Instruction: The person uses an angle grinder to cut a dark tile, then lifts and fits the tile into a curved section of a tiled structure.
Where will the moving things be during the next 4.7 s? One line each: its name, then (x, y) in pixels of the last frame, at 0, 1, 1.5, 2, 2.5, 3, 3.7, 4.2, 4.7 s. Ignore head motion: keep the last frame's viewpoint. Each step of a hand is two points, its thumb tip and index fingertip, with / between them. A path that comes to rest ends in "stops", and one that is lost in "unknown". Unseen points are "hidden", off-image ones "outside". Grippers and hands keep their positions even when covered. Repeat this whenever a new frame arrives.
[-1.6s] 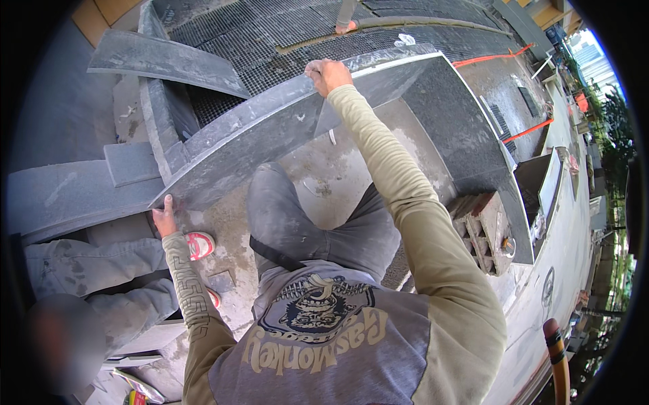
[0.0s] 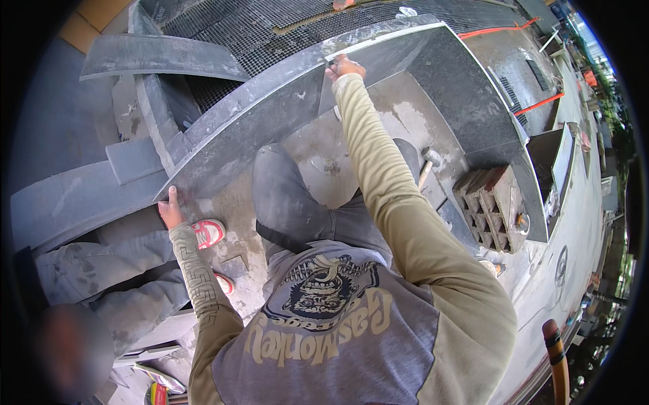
left hand: (173, 186)/(167, 185) (173, 182)/(168, 184) (173, 183)/(168, 183) (172, 182)/(168, 185) (176, 184)/(171, 187) (180, 175)/(171, 187) (172, 174)/(170, 179) (165, 180)/(164, 187) (162, 180)/(162, 184)
right hand: (337, 54)/(336, 58) (334, 51)/(334, 54) (334, 52)/(334, 56) (336, 53)/(337, 54) (337, 51)/(338, 51) (346, 50)/(346, 52) (348, 51)/(346, 53) (350, 56)/(350, 57) (335, 59)/(334, 62)

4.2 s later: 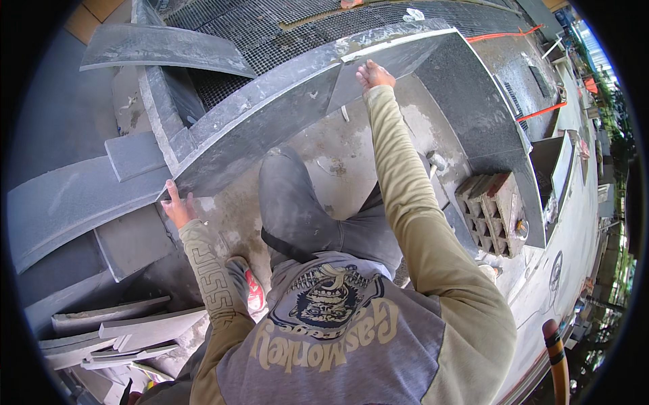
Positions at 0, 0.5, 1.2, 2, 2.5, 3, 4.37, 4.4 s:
large dark grey tile: (259, 132) (261, 134) (265, 136) (277, 128) (277, 122) (278, 123) (282, 110) (280, 107)
left hand: (168, 181)/(166, 187) (165, 180)/(164, 184) (174, 162)/(148, 161) (264, 101)/(255, 81) (265, 103)/(253, 87) (281, 92)/(265, 71) (318, 80)/(302, 55) (315, 77)/(298, 52)
right hand: (363, 60)/(363, 61) (349, 62)/(347, 65) (366, 129)/(362, 128) (411, 166)/(409, 165) (413, 180)/(412, 181) (431, 180)/(430, 176) (274, 390)/(271, 390) (273, 390)/(270, 390)

